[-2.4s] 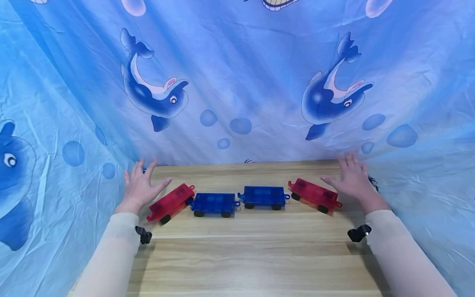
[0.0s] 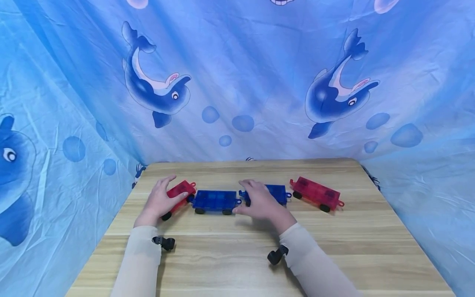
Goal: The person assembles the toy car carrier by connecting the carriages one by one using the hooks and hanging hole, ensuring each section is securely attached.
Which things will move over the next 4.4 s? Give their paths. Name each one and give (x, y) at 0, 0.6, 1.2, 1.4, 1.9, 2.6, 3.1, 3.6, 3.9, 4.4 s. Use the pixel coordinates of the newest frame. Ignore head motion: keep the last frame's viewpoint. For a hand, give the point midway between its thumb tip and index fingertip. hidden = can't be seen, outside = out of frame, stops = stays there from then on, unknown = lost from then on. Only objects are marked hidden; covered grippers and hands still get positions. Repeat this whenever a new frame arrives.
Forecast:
blue toy train carriage: (216, 201) (216, 201) (219, 201) (219, 201) (219, 203) (220, 203) (224, 196) (226, 193) stops
left hand: (175, 185) (176, 189) (176, 194) (175, 195) (177, 196) (177, 193) (181, 191) stops
right hand: (232, 196) (220, 204) (224, 204) (222, 205) (222, 206) (222, 207) (225, 199) (227, 196) stops

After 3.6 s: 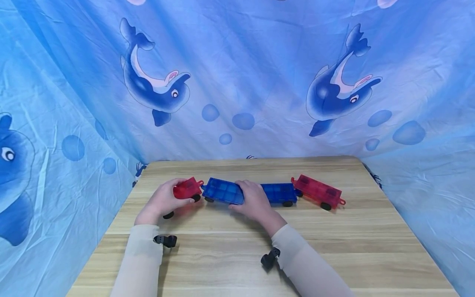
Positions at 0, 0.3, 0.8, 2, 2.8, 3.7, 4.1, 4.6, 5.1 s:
red toy train carriage: (178, 194) (177, 194) (178, 194) (164, 199) (173, 198) (173, 204) stops
blue toy train carriage: (226, 191) (227, 192) (227, 192) (223, 197) (223, 195) (220, 202) stops
left hand: (184, 191) (183, 191) (184, 192) (171, 199) (180, 197) (179, 204) (179, 204) (179, 204) (187, 196)
right hand: (227, 195) (227, 195) (228, 195) (225, 200) (225, 198) (222, 204) (222, 206) (222, 206) (234, 200)

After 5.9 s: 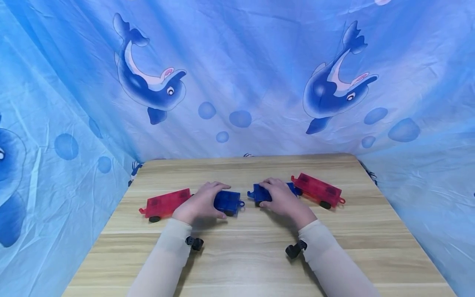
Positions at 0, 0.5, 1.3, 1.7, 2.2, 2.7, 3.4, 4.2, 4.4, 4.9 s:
blue toy train carriage: (274, 192) (274, 194) (273, 198) (270, 200) stops
left hand: (224, 203) (234, 205) (235, 199) (235, 198) (236, 199) (235, 200) (236, 203) (235, 202) (235, 202) (245, 200)
right hand: (255, 195) (257, 197) (256, 200) (252, 202) (251, 202) (251, 203) (251, 203) (271, 188) (296, 179) (314, 190)

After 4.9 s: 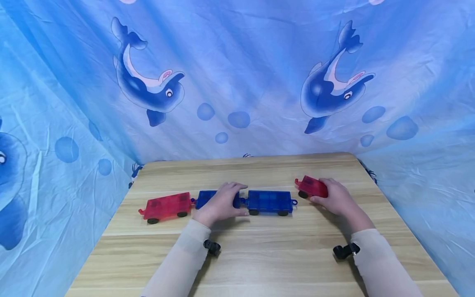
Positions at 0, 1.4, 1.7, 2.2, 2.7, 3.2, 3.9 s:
red toy train carriage: (321, 191) (322, 198) (322, 198) stops
left hand: (244, 201) (275, 202) stops
right hand: (313, 189) (314, 198) (313, 200) (311, 202) stops

